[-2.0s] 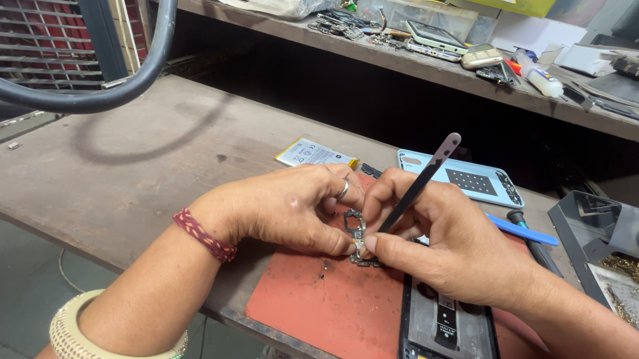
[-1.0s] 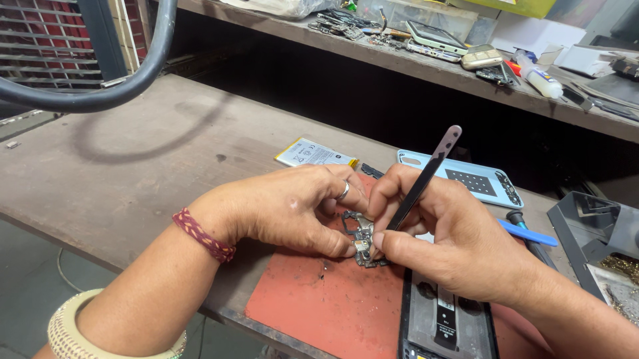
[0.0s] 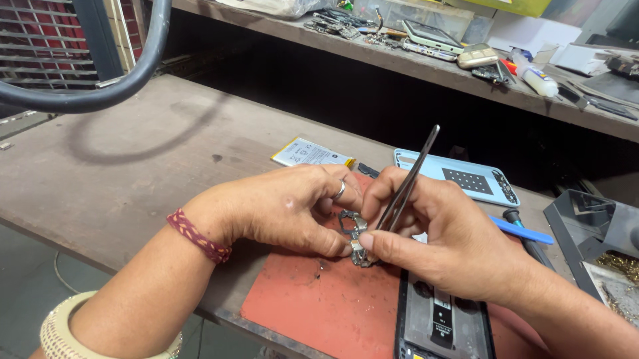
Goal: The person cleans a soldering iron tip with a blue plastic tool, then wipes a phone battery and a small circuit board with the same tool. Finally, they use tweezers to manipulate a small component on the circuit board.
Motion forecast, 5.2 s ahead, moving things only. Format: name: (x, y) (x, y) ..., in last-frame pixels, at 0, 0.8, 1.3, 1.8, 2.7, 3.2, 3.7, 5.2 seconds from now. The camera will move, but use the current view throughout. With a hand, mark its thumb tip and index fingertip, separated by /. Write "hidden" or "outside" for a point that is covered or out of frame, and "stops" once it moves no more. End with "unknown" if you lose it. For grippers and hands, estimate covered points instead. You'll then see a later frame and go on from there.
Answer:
left hand: (343, 263)/(357, 232) (340, 261)/(359, 229) (341, 260)/(365, 219) (344, 262)/(365, 222) (346, 260)/(358, 223) stops
right hand: (369, 244)/(375, 223) (377, 236)/(375, 219) (370, 238)/(376, 231) (368, 241)/(379, 238) (364, 241)/(375, 238) stops

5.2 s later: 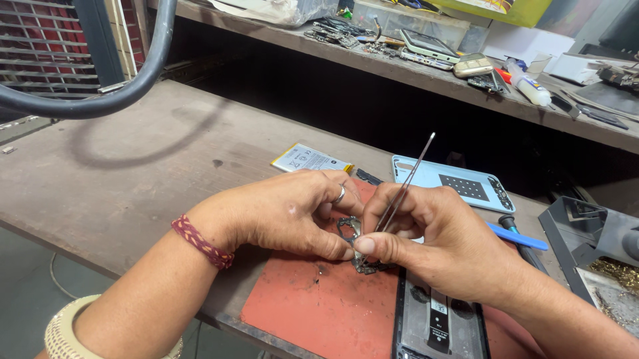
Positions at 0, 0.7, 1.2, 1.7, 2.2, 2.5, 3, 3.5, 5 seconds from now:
black metal tweezers: (401, 193) (416, 178) (407, 189) (405, 189) (404, 188) (402, 189) (401, 187) (402, 188) (417, 179)
left hand: (344, 264)/(354, 229) (351, 239)/(360, 233) (348, 247)/(357, 229) (348, 246)/(356, 227) (346, 245)/(354, 227) (346, 245)/(352, 226) (348, 246)/(359, 228) (346, 245)/(354, 225) (345, 253)/(360, 231)
right hand: (362, 245)/(370, 243) (374, 224)/(378, 219) (365, 234)/(371, 232) (364, 238)/(370, 236) (363, 237)/(368, 233) (361, 240)/(368, 233) (362, 237)/(367, 230) (361, 236)/(368, 230) (374, 223)/(380, 221)

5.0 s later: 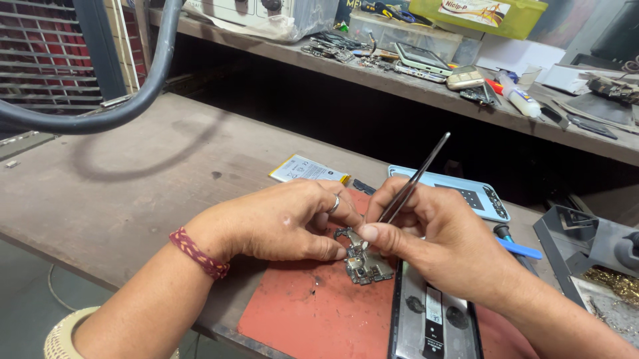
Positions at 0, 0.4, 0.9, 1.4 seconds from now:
black metal tweezers: (408, 187) (447, 179) (517, 174) (512, 178)
left hand: (340, 260)/(354, 238) (344, 217)/(352, 212) (381, 214)/(395, 208) (432, 218)/(444, 209)
right hand: (367, 231)/(373, 228) (415, 220)/(403, 219) (480, 218)/(480, 207) (481, 215)/(482, 209)

